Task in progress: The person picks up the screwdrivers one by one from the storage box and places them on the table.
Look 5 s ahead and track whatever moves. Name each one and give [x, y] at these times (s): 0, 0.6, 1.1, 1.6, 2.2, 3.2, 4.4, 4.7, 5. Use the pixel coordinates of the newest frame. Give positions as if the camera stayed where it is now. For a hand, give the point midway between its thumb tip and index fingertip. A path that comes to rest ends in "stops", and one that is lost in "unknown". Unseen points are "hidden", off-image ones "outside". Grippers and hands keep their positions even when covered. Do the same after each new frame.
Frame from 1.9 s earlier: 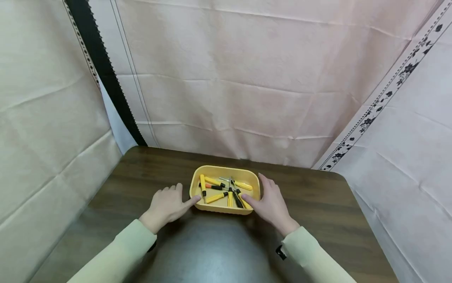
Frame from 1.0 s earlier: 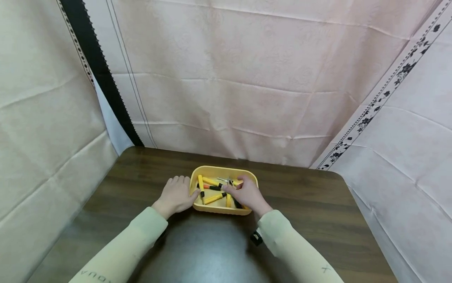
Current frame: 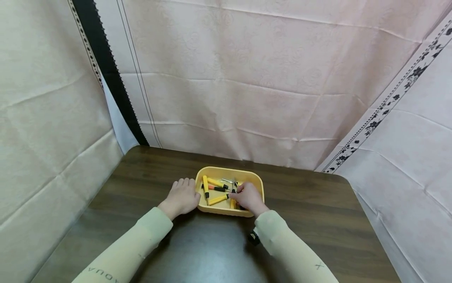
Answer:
yellow-handled screwdriver: [233, 200] [233, 200] [233, 198] [237, 190] [253, 184] [280, 194] [276, 196] stops
right hand: [232, 196] [232, 198] [233, 197] [235, 189] [251, 181] [278, 192] [274, 194] stops

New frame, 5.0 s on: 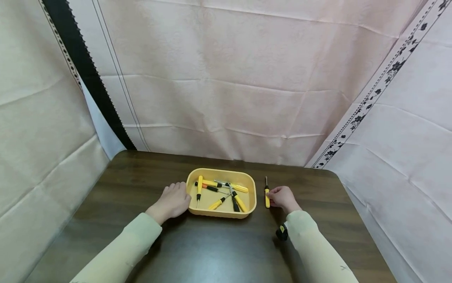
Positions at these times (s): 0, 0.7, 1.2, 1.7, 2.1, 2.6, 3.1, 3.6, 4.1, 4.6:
yellow-handled screwdriver: [237, 199] [237, 199] [237, 199] [237, 199] [237, 199] [237, 200] [236, 199] [237, 193] [240, 190] [246, 185]
right hand: [266, 195] [266, 185] [243, 181] [233, 189] [234, 194] [235, 197] [234, 197] [234, 186] [237, 184] [244, 178]

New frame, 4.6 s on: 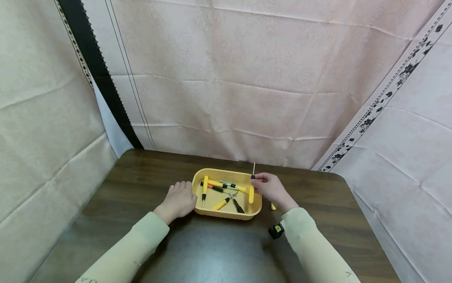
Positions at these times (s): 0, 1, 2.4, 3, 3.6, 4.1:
yellow-handled screwdriver: [252, 186] [282, 196] stops
right hand: [250, 180] [279, 189] [277, 193] [277, 193] [278, 184] [256, 175]

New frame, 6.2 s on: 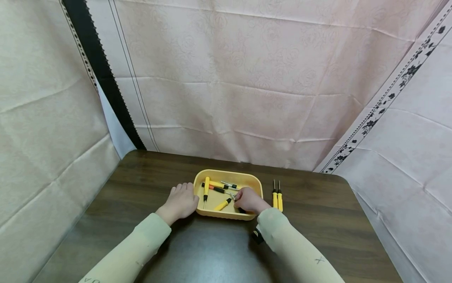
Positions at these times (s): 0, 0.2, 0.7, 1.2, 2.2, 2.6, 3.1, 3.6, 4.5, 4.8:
small black screwdriver: [239, 205] [239, 205] [240, 196] [243, 194] [279, 193] [287, 198] [286, 201] stops
right hand: [234, 204] [234, 201] [236, 190] [240, 187] [278, 186] [284, 191] [283, 196] stops

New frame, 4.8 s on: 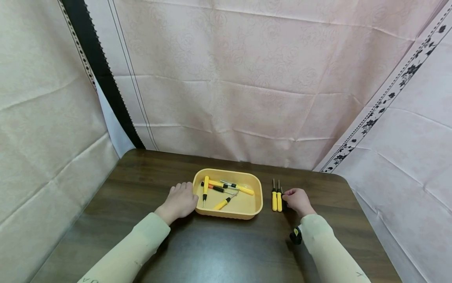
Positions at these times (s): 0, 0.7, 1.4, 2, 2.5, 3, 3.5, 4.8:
yellow-handled screwdriver: [225, 202] [225, 202] [225, 202] [225, 202] [225, 202] [224, 203] [226, 200] [234, 195]
right hand: [282, 197] [280, 181] [255, 176] [232, 193] [226, 201] [222, 203] [224, 201] [232, 190]

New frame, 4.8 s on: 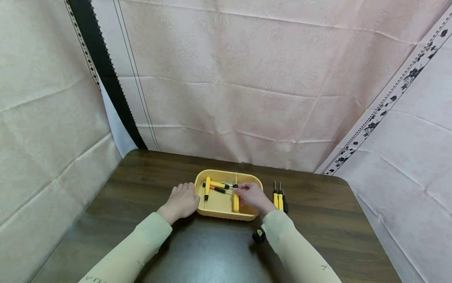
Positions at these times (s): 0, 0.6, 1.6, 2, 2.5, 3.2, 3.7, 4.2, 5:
yellow-handled screwdriver: [236, 196] [246, 189] [281, 191] [289, 197] stops
right hand: [233, 191] [244, 183] [279, 186] [287, 191] [288, 196] [287, 198] [289, 201] [289, 201] [289, 187]

